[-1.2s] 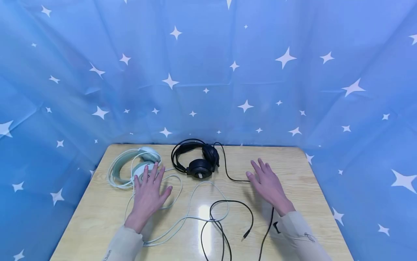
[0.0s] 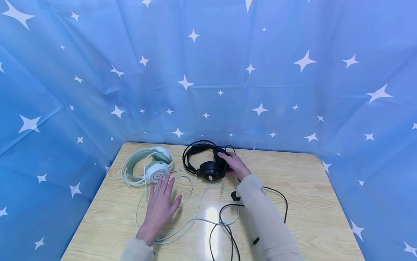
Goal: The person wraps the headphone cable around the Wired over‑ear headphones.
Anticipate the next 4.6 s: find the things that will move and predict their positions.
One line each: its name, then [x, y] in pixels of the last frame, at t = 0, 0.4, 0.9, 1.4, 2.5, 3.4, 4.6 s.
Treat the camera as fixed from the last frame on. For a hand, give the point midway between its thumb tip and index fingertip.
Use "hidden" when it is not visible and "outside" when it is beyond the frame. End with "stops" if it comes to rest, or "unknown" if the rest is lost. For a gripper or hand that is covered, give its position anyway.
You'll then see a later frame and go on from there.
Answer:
black over-ear headphones: [207, 161] [212, 159] [223, 163] [229, 178] [226, 180] [224, 183] [214, 182]
black headphone cable: [231, 205] [231, 205] [231, 205] [231, 205] [231, 205] [231, 205] [280, 202]
left hand: [181, 188] [183, 186] [195, 167] [209, 149] [211, 165] [207, 164] [198, 162]
right hand: [229, 153] [235, 153] [251, 162] [261, 176] [257, 180] [253, 183] [268, 177]

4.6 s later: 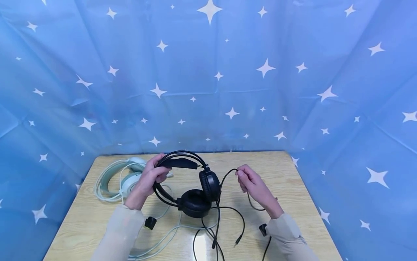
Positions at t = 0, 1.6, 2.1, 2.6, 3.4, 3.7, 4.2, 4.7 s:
black over-ear headphones: [191, 185] [198, 189] [201, 181] [204, 164] [201, 161] [200, 162] [195, 160] [192, 163]
black headphone cable: [248, 194] [251, 207] [231, 207] [214, 207] [204, 192] [204, 193] [209, 197] [218, 195]
right hand: [242, 175] [223, 176] unknown

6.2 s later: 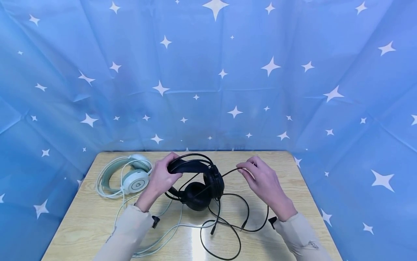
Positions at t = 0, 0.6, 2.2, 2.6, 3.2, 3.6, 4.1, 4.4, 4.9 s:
black over-ear headphones: [197, 181] [200, 190] [210, 171] [212, 170] [215, 169] [211, 166] [205, 163] [206, 165] [203, 168]
black headphone cable: [237, 169] [233, 164] hidden [210, 203] [212, 200] [212, 193] [213, 197] [217, 196] [232, 186]
right hand: [244, 170] [238, 164] unknown

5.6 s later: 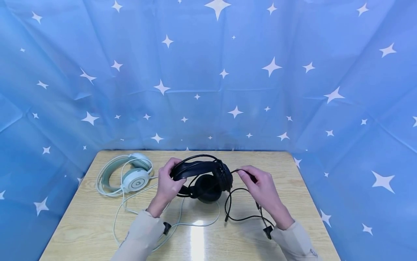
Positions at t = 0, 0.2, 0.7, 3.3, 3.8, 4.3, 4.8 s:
black over-ear headphones: [203, 178] [205, 181] [206, 184] [214, 171] [210, 165] [207, 163] [200, 161]
black headphone cable: [237, 170] [237, 167] [235, 164] [213, 177] [211, 171] [206, 173] [198, 178]
left hand: [189, 172] [189, 172] [190, 173] [181, 166] stops
right hand: [243, 173] [243, 170] [242, 166] [213, 197] [212, 201] [213, 202] [216, 203]

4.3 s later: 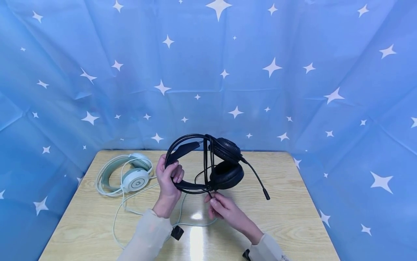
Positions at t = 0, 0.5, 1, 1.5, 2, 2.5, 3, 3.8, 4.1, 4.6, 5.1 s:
black over-ear headphones: [207, 163] [200, 161] [198, 163] [196, 166] [197, 168] [204, 183] [204, 182] [205, 193] [206, 197] [209, 196] [213, 189]
black headphone cable: [207, 173] [198, 178] [213, 188] [218, 190] [233, 186] [241, 176] [238, 170] [225, 173] [210, 187] [209, 191] [211, 185]
left hand: [180, 162] [181, 163] [184, 165] [181, 163] [183, 165] [191, 172] [191, 172] [187, 179] [186, 178] [184, 174] [184, 170]
right hand: [213, 202] [216, 203] [226, 200] [237, 200] [252, 192] [251, 178] [249, 170] [235, 164] [227, 168] [224, 176] unknown

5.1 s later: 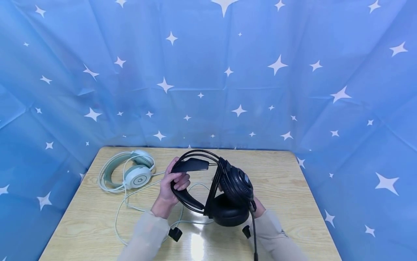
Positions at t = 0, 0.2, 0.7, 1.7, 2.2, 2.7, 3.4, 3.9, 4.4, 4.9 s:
black over-ear headphones: [216, 188] [217, 182] [216, 172] [211, 166] [210, 166] [208, 165] [206, 171] [208, 178] [207, 180] [207, 187]
black headphone cable: [213, 185] [215, 181] [214, 172] [210, 167] [209, 167] [206, 167] [197, 180] [202, 188] [212, 188] [215, 194]
left hand: [186, 169] [185, 168] [182, 167] [179, 165] [179, 164] [182, 165] [192, 169] [197, 171] [198, 173] [198, 174]

